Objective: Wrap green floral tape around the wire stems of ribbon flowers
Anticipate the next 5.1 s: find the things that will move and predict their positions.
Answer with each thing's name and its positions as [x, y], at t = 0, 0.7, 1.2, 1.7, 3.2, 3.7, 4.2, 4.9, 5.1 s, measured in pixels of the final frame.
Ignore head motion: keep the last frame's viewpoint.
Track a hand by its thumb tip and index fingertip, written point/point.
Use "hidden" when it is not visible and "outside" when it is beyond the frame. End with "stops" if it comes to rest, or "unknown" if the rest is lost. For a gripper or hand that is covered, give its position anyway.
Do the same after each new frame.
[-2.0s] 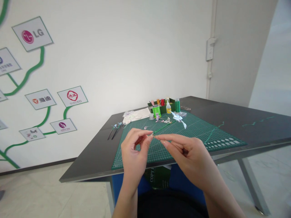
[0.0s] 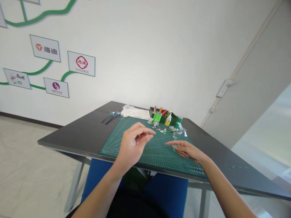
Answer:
light blue ribbon flower on green wire stem: [173, 131] [172, 130] [178, 137] [180, 139] [200, 166] [183, 139] [184, 139] [182, 138] [182, 141]
thin strip of green floral tape: [196, 165] [198, 153] [198, 159] hidden hidden hidden [197, 164] [213, 166] [210, 163]
left hand: [151, 134]/[156, 136] [149, 133]/[155, 136] [154, 137]/[162, 140] [156, 137]/[160, 141] [167, 150]/[170, 153] [157, 141]/[161, 143] [160, 143]/[163, 145] stops
right hand: [170, 146]/[164, 145] [203, 137]/[203, 137] [162, 148]/[155, 138] [164, 159]/[153, 154] [171, 122]/[171, 122] unknown

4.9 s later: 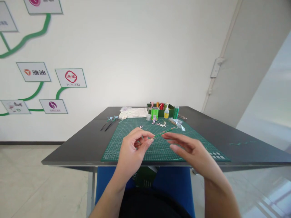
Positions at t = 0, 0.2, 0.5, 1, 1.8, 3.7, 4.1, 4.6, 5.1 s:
light blue ribbon flower on green wire stem: [172, 129] [172, 131] [171, 130] [175, 132] [175, 138] [165, 126] [168, 127] [167, 128] [167, 132]
thin strip of green floral tape: [207, 150] [201, 147] [200, 147] [201, 148] hidden [202, 135] [185, 149] [201, 142] [201, 145]
left hand: [152, 139]/[155, 140] [152, 139]/[157, 141] [153, 139]/[157, 139] [153, 138]/[157, 139] [152, 140]/[159, 143] [146, 135]/[149, 136] [149, 135]/[153, 136] [148, 136]/[153, 137] [148, 137]/[151, 140]
right hand: [170, 143]/[164, 134] [156, 148]/[149, 139] [154, 143]/[150, 138] [158, 146]/[151, 144] [175, 157]/[156, 157] [197, 117]/[197, 114] [183, 129]/[179, 130] [155, 147]/[147, 145] [171, 165]/[149, 169]

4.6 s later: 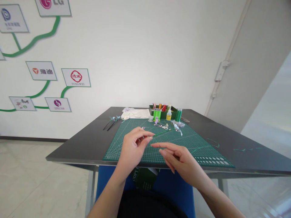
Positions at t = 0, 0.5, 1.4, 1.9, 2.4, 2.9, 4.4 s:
light blue ribbon flower on green wire stem: [170, 130] [170, 134] [186, 150] [178, 138] [158, 119] [167, 123] [175, 141]
thin strip of green floral tape: [205, 146] [205, 148] [179, 141] [184, 133] [204, 141] [220, 149] [190, 173]
left hand: [151, 137]/[155, 138] [151, 138]/[153, 142] [159, 146]/[162, 152] [154, 141]/[159, 143] [149, 135]/[147, 132] [151, 135]/[152, 135] [153, 142]/[156, 146]
right hand: [157, 149]/[149, 146] [174, 167]/[151, 169] [161, 107]/[156, 108] [174, 120]/[173, 119] [203, 119]/[204, 118] [172, 126]/[170, 127] [175, 132]/[158, 135]

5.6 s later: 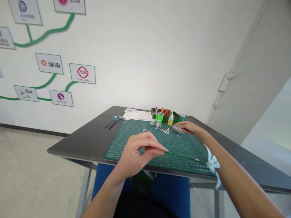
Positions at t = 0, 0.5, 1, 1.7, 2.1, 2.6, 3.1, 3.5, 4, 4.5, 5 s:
light blue ribbon flower on green wire stem: [196, 159] [156, 119] [166, 122] [171, 127] [173, 133] [185, 150] [192, 159] [194, 159] [175, 133] stops
thin strip of green floral tape: hidden hidden [199, 152] [204, 148] [205, 153] [208, 164] [191, 137] [195, 144] [201, 153] [207, 162] [219, 160]
left hand: [166, 150]/[168, 154] [150, 135]/[146, 132] [154, 134]/[152, 132] [154, 136]/[156, 138] [155, 138]/[156, 141] [163, 147]/[165, 152] [167, 151]/[169, 158] [167, 150]/[170, 150] [160, 142]/[159, 140] [160, 140]/[161, 139] [158, 140]/[160, 141]

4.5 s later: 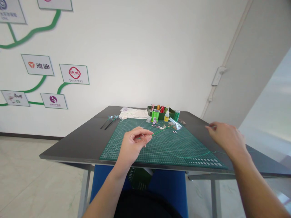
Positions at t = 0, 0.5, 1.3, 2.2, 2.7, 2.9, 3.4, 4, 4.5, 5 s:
light blue ribbon flower on green wire stem: [168, 127] [168, 129] [169, 133] [176, 151] [164, 130] [161, 129] [161, 126] [164, 131] [166, 131] [176, 144]
thin strip of green floral tape: [200, 155] [209, 152] [209, 156] [173, 127] [175, 134] [176, 137] [178, 143] hidden hidden [177, 163]
left hand: [153, 137]/[154, 137] [151, 137]/[153, 138] [147, 137]/[151, 142] [151, 144]/[154, 151] [142, 138]/[145, 139] [142, 138]/[142, 139] [144, 137]/[145, 138] [146, 137]/[148, 139] [146, 137]/[148, 141] [153, 142]/[156, 148]
right hand: [200, 128]/[197, 133] [149, 144]/[145, 136] [160, 154]/[143, 154] [157, 104]/[151, 103] [160, 123]/[160, 123] [166, 122]/[167, 121] [176, 122]/[176, 123] [145, 148]/[141, 142] [156, 151]/[144, 153] [159, 115]/[147, 114]

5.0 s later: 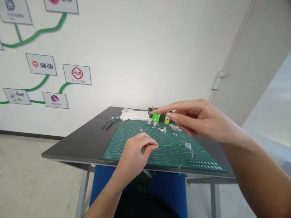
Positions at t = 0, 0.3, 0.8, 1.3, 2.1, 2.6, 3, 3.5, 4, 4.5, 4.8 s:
light blue ribbon flower on green wire stem: [179, 145] [182, 151] [179, 146] [170, 134] [169, 133] [172, 134] [172, 136] [179, 148] [186, 154] [178, 140] [175, 136]
thin strip of green floral tape: [181, 163] [174, 139] [181, 148] [185, 152] [188, 152] [193, 152] [189, 158] [181, 168] [177, 137] [182, 150] [170, 147]
left hand: [156, 144]/[159, 150] [157, 146]/[160, 153] [153, 144]/[157, 148] [150, 141]/[153, 142] [151, 140]/[154, 141] [151, 141]/[156, 143] [150, 141]/[154, 145] [154, 146]/[159, 152] [158, 149]/[162, 155] [151, 142]/[156, 142] [148, 140]/[155, 142]
right hand: [164, 117]/[153, 116] [156, 101]/[150, 100] [160, 124]/[160, 124] [186, 126]/[189, 124] [153, 148]/[147, 142] [162, 157]/[149, 150] [167, 165]/[149, 162] [168, 116]/[157, 117] [156, 114]/[150, 115] [157, 133]/[154, 135] [161, 135]/[161, 137]

